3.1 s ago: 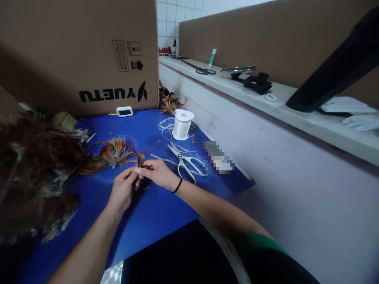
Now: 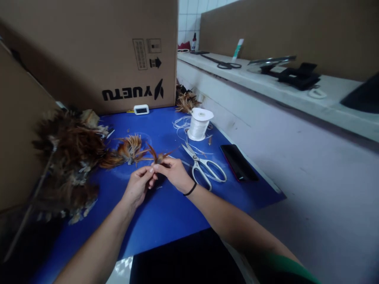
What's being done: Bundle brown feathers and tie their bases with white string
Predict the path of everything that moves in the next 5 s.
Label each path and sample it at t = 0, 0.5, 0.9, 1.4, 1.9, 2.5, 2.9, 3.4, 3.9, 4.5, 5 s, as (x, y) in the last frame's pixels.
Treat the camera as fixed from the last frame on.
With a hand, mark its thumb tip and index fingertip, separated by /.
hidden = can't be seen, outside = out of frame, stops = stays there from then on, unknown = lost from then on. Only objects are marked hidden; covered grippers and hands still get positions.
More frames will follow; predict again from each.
small brown feather bundle: (158, 158) (156, 159) (157, 160) (133, 151) (129, 150) (99, 142) (102, 144) (106, 147) (109, 147) (130, 145) (146, 146)
left hand: (154, 169)/(155, 174) (155, 169)/(158, 176) (154, 169)/(156, 172) (138, 162)/(141, 162) (129, 159)/(131, 159) (108, 155)/(110, 155) (110, 156)/(112, 156) (112, 156)/(114, 157) (116, 156)/(119, 157) (127, 153)/(130, 153) (143, 152)/(145, 152)
right hand: (153, 166)/(155, 170) (153, 166)/(157, 173) (155, 165)/(156, 168) (172, 157)/(169, 156) (168, 166)/(170, 167) (147, 170)/(145, 168) (150, 160)/(150, 161) (132, 164)/(131, 162) (138, 155)/(139, 158) (152, 149)/(149, 150) (153, 154)/(153, 151)

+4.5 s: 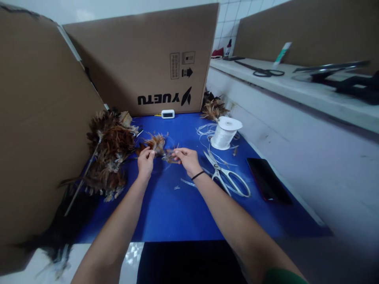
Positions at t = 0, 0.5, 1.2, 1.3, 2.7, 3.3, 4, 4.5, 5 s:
small brown feather bundle: (156, 144) (171, 147) (180, 151) (180, 151) (181, 152) (181, 151) (179, 147) (152, 138) (147, 139)
loose tuft of brown feathers: hidden hidden hidden hidden hidden hidden hidden (169, 156) (161, 152)
left hand: (153, 151)/(156, 152) (167, 152)/(169, 153) (177, 158)/(178, 163) (177, 158)/(178, 164) (177, 158)/(178, 163) (178, 159)/(179, 163) (174, 156)/(175, 157) (154, 147)/(155, 147) (152, 147)/(153, 148)
right hand: (176, 151)/(173, 152) (177, 155)/(177, 152) (181, 154)/(184, 156) (181, 154)/(184, 156) (181, 155)/(183, 158) (181, 156)/(182, 159) (181, 155)/(180, 154) (174, 163)/(172, 161) (163, 153)/(162, 155)

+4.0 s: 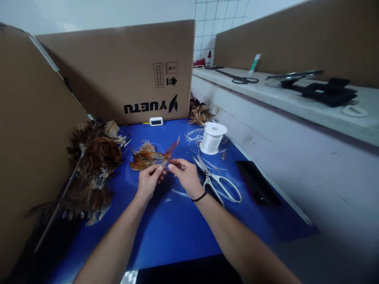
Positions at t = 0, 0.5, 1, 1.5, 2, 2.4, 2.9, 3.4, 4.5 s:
small brown feather bundle: (167, 157) (138, 149) (134, 150) (153, 154) (162, 158) (164, 158) (163, 159) (162, 156) (165, 158)
loose tuft of brown feathers: hidden (158, 167) (149, 163) (164, 171) (166, 183) stops
left hand: (162, 167)/(164, 168) (141, 159)/(143, 158) (139, 159)/(141, 159) (153, 163)/(156, 164) (162, 167)/(163, 170) (163, 168)/(165, 171) (164, 169)/(166, 171) (162, 167)/(163, 169) (163, 167)/(165, 172)
right hand: (170, 166)/(169, 163) (164, 173)/(162, 171) (152, 164)/(151, 166) (166, 157)/(166, 155) (167, 157)/(166, 154) (169, 158)/(164, 157) (169, 161)/(161, 160) (166, 161)/(165, 157) (160, 165)/(165, 171)

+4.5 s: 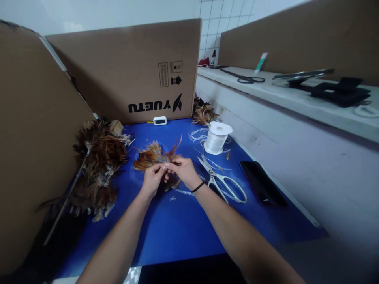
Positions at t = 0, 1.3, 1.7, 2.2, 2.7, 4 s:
small brown feather bundle: (170, 156) (170, 156) (169, 157) (158, 151) (148, 149) (152, 152)
left hand: (168, 166)/(170, 171) (166, 166)/(168, 172) (167, 167)/(166, 171) (156, 161)/(156, 163) (150, 159)/(150, 161) (154, 160)/(154, 163)
right hand: (165, 164)/(170, 169) (165, 163)/(170, 170) (164, 165)/(166, 169) (170, 166)/(167, 165) (169, 190)/(164, 187) (169, 172)/(166, 173)

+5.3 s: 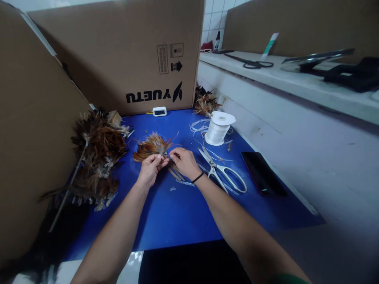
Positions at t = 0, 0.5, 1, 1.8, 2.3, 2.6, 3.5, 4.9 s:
small brown feather bundle: (163, 149) (162, 148) (166, 149) (171, 150) (172, 151) (171, 151) (165, 148) (167, 149)
right hand: (173, 155)/(169, 156) (176, 149)/(176, 150) (171, 156)/(170, 159) (172, 158)/(171, 160) (172, 157)/(173, 160) (171, 157)/(173, 160) (164, 157)/(165, 156) (166, 159)/(166, 152)

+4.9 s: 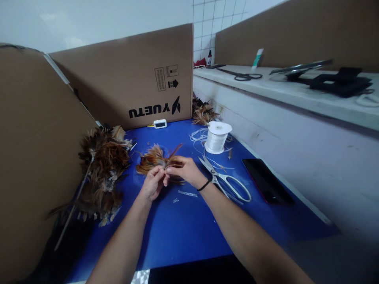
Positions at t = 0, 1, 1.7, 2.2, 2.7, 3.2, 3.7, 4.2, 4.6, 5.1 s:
small brown feather bundle: (168, 161) (170, 162) (171, 162) (166, 160) (180, 163) (182, 165) (184, 165) (186, 178) (188, 171) (185, 162)
short white string piece: (188, 193) (188, 193) (188, 193) (185, 193) (182, 178) (180, 176) (181, 176) (181, 177) (177, 176) (175, 174)
left hand: (165, 169)/(165, 174) (167, 170)/(169, 175) (168, 170)/(170, 175) (166, 167)/(167, 171) (175, 172)/(175, 178) (177, 174)/(177, 178) (177, 174)/(178, 180) (183, 183)/(184, 191) (177, 176)/(179, 185) (176, 173)/(177, 180)
right hand: (167, 170)/(167, 164) (166, 169)/(166, 171) (167, 169)/(168, 171) (187, 193)/(188, 192) (187, 179)/(186, 182) (186, 176)/(183, 179) (186, 176)/(186, 179) (183, 174)/(184, 178) (180, 170)/(180, 171) (180, 175)/(179, 178)

